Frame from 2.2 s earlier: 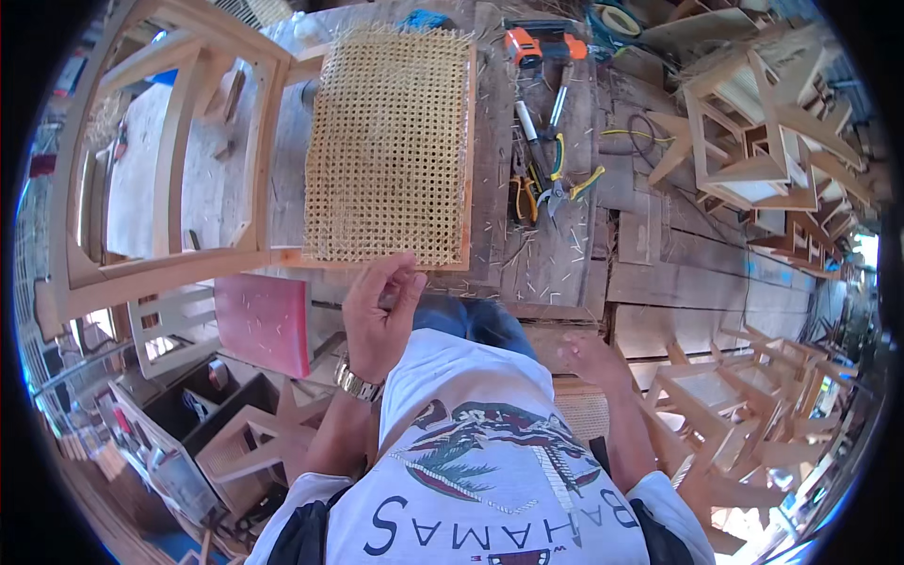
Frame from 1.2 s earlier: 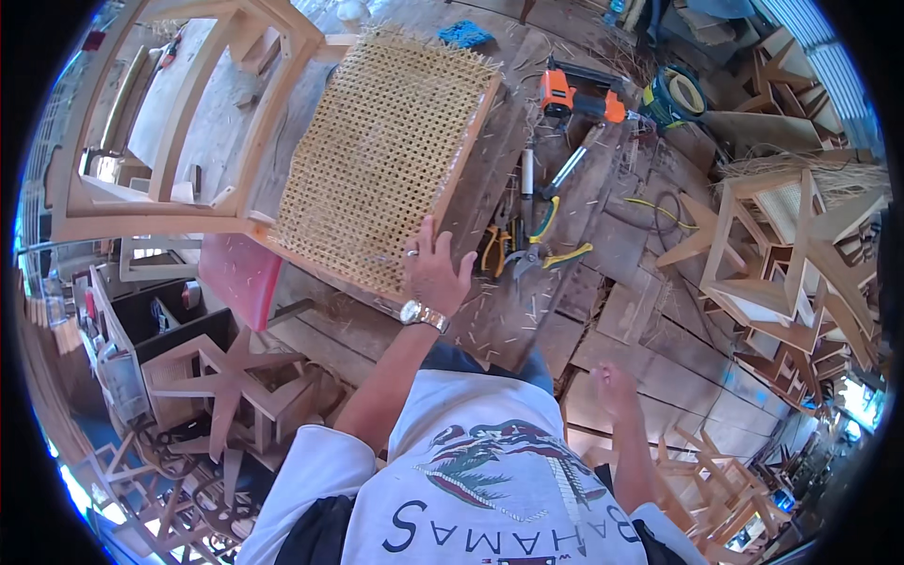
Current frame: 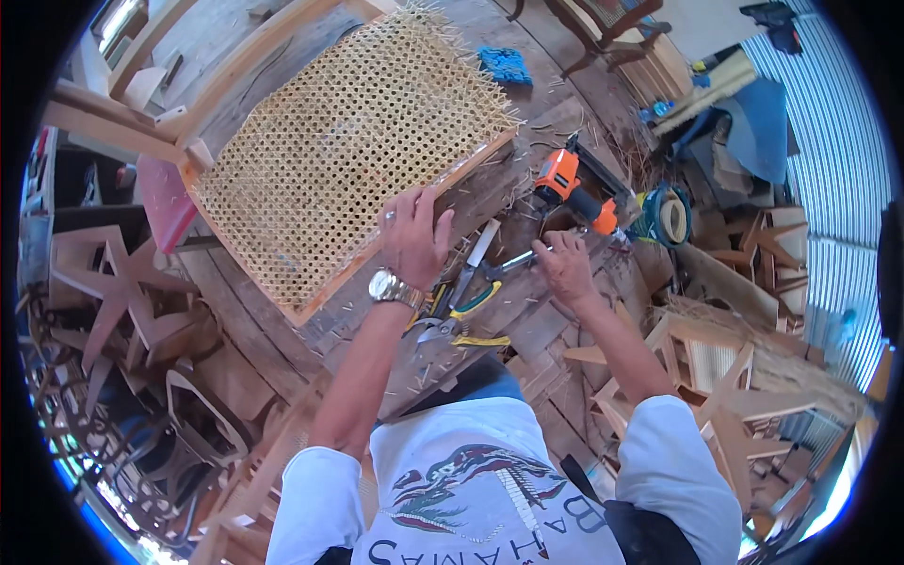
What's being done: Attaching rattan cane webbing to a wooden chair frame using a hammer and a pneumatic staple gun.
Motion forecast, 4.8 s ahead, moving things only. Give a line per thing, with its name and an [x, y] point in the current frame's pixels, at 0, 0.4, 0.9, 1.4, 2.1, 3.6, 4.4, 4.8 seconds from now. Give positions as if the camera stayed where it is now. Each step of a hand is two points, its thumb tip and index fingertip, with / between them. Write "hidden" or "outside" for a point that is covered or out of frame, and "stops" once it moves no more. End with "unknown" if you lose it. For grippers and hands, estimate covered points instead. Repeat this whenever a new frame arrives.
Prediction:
small steel-handled hammer: [525, 257] [544, 260] [536, 156] [539, 154] [522, 154] [523, 161] [504, 167] [507, 175]
left hand: [448, 213]/[432, 188] [458, 190]/[450, 170] [456, 191]/[451, 172] [456, 193]/[455, 170] [458, 192]/[455, 172] stops
right hand: [538, 268]/[538, 248] [553, 274]/[556, 272] [545, 187]/[547, 182] [545, 186]/[546, 158] [536, 184]/[535, 149] [526, 191]/[527, 153] [517, 197]/[516, 158] [520, 196]/[520, 160]

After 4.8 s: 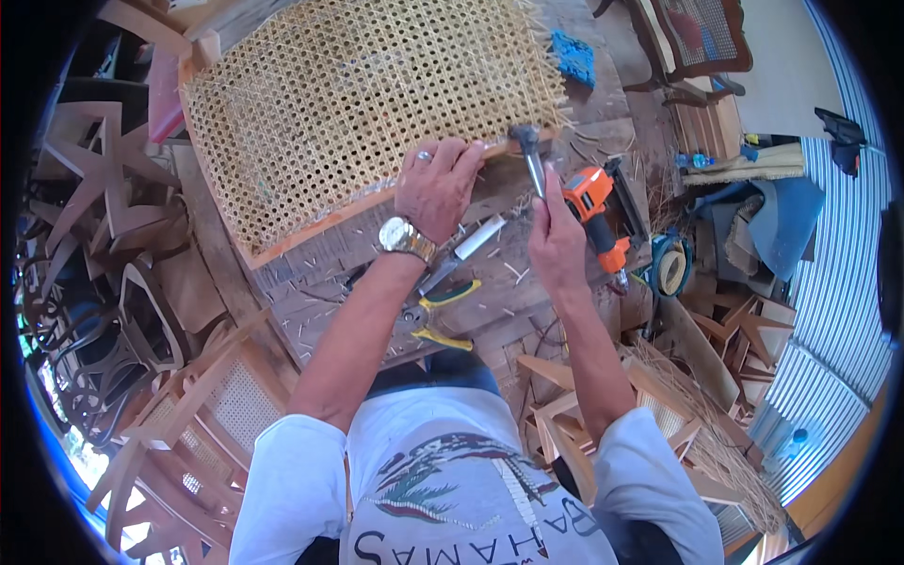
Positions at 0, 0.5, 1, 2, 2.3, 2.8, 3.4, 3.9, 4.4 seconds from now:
small steel-handled hammer: [535, 171] [542, 168] [519, 177] [502, 182] [499, 182] [500, 185] [491, 184] [484, 182] [480, 179]
left hand: [478, 163]/[480, 145] [435, 184]/[438, 160] [436, 185]/[440, 161] [440, 183]/[442, 160] [440, 180]/[444, 159] [415, 191]/[415, 164] [401, 197]/[405, 174] [404, 196]/[406, 176] [353, 216]/[348, 195]
right hand: [540, 198]/[555, 160] [542, 212]/[557, 170] [532, 209]/[547, 164] [506, 213]/[516, 167] [507, 214]/[520, 168] [506, 223]/[517, 178] [499, 222]/[514, 175] [486, 223]/[494, 176] [486, 230]/[496, 181]

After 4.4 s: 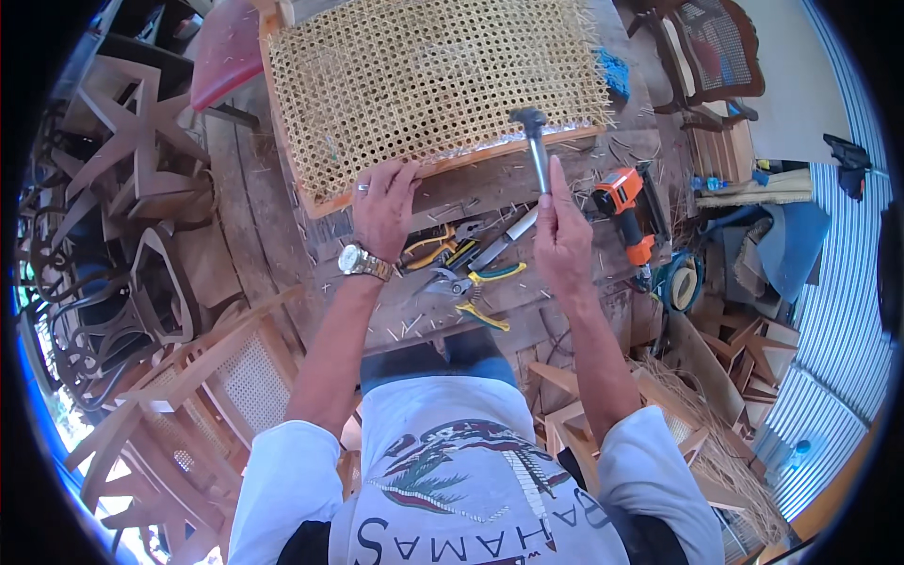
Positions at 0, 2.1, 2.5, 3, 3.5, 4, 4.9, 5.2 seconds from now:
small steel-handled hammer: [540, 160] [508, 161] [499, 175] [493, 166] [475, 176] [460, 186] [442, 188] [431, 191]
left hand: [416, 184]/[417, 162] [420, 178]/[421, 161] [420, 180]/[421, 163] [420, 179]/[421, 163] [422, 181]/[422, 166] [422, 179]/[422, 164] [330, 190]/[313, 180] [330, 191]/[312, 169]
right hand: [541, 205]/[554, 163] [508, 203]/[520, 160] [507, 204]/[517, 163] [496, 209]/[508, 166] [486, 214]/[493, 170] [476, 218]/[480, 175] [455, 220]/[456, 175] [446, 225]/[444, 181]

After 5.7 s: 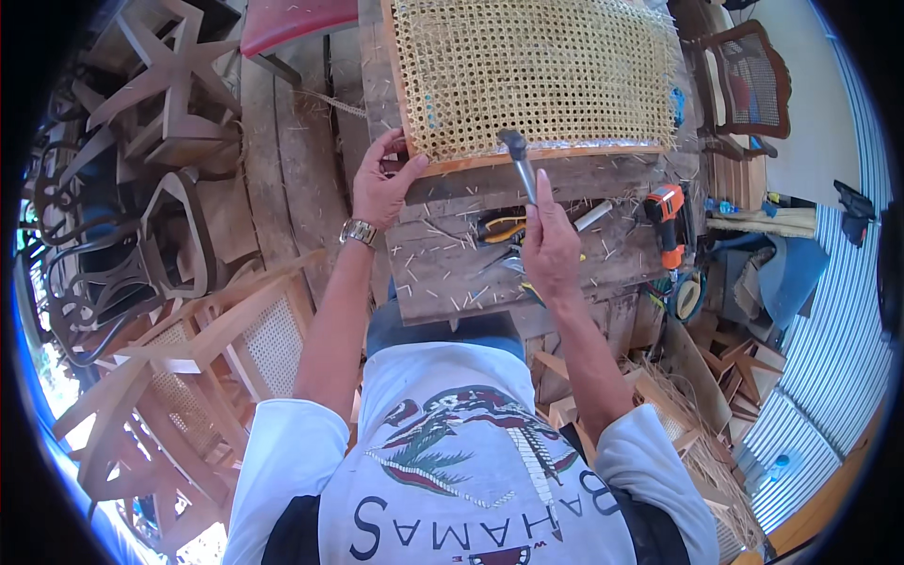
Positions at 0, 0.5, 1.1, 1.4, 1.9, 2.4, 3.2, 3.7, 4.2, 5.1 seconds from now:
small steel-handled hammer: [525, 174] [508, 173] [494, 180] [485, 181] [463, 189] [458, 183] [500, 257] [472, 271] [483, 279] [483, 279]
left hand: [424, 159]/[403, 130] [423, 157]/[402, 128] [427, 154]/[409, 127] [428, 158]/[409, 128] [430, 155]/[410, 127] [421, 155]/[410, 127] [382, 211]/[380, 210] outside outside outside
right hand: [527, 209]/[540, 170] [514, 206]/[525, 168] [507, 210]/[518, 172] [500, 206]/[511, 167] [483, 215]/[489, 176] [475, 217]/[487, 175] [494, 269]/[494, 264] [483, 291]/[489, 278] [528, 305]/[530, 295] [512, 299]/[515, 287]

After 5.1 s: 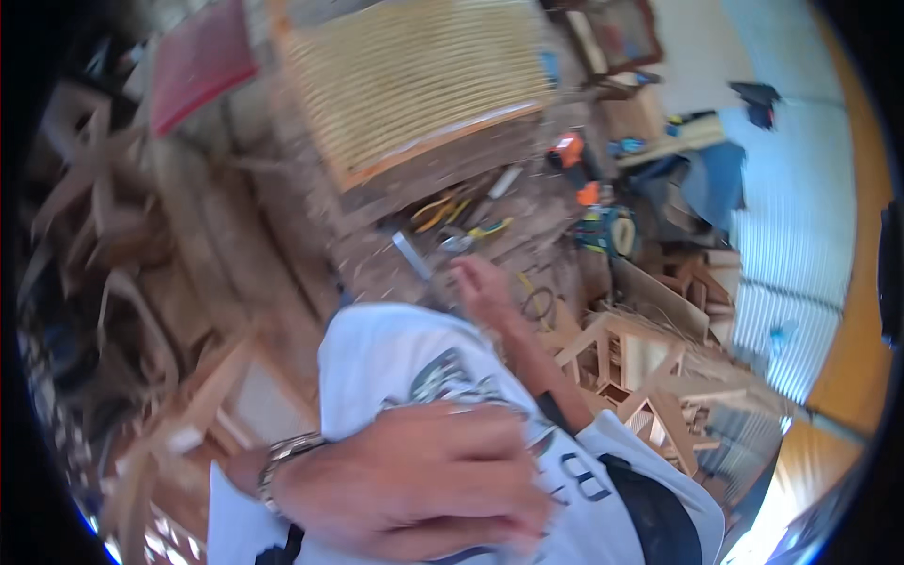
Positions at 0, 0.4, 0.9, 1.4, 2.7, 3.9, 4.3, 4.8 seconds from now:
orange pneumatic staple gun: [579, 165] [579, 165] [571, 159] [577, 161] [526, 142] [515, 139] [517, 143] [595, 183]
left hand: [491, 536]/[498, 528] [389, 268]/[376, 253] [440, 188]/[426, 170] [421, 158]/[413, 150] [433, 163]/[425, 154] [436, 164]/[429, 154] [433, 160]/[428, 152] [426, 160]/[420, 152]
right hand: [459, 273]/[458, 263] [556, 225]/[575, 208] [561, 191]/[578, 170] [575, 178]/[582, 163] [522, 169]/[522, 162] [510, 165]/[514, 165] [512, 167]/[514, 163] [589, 188]/[593, 173]

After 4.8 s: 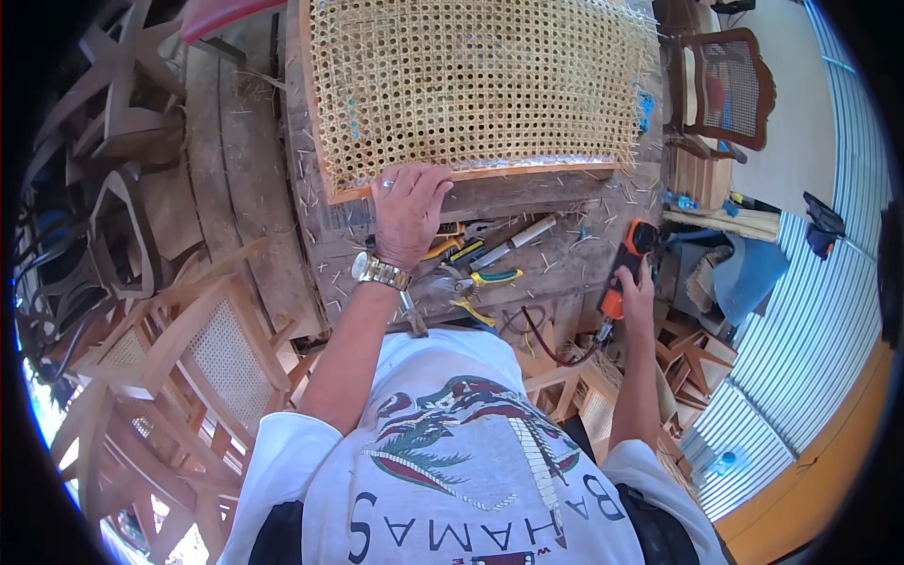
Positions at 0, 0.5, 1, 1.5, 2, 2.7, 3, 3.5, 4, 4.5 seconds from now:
small steel-handled hammer: [408, 304] [408, 304] [408, 304] [406, 286] [529, 268] [573, 261] [597, 239] [562, 217] [565, 207] [549, 244]
orange pneumatic staple gun: [630, 264] [629, 234] stops
silver metal chisel: [516, 242] [516, 242] [542, 250] [556, 265] stops
left hand: [448, 187]/[444, 176] [438, 180]/[434, 173] [439, 174]/[432, 165] [437, 174]/[430, 164] [438, 174]/[431, 167] [439, 175]/[430, 168] [439, 173]/[432, 166] [439, 174]/[432, 166] [439, 172]/[432, 165] [394, 203]/[384, 191]
right hand: [621, 265]/[634, 248] [559, 250]/[574, 225] [511, 256]/[517, 237] [403, 303]/[397, 266] [521, 278]/[512, 272] [559, 262]/[558, 249] [586, 246]/[583, 239] [548, 224]/[549, 216] [549, 218]/[554, 194] [533, 257]/[527, 240]

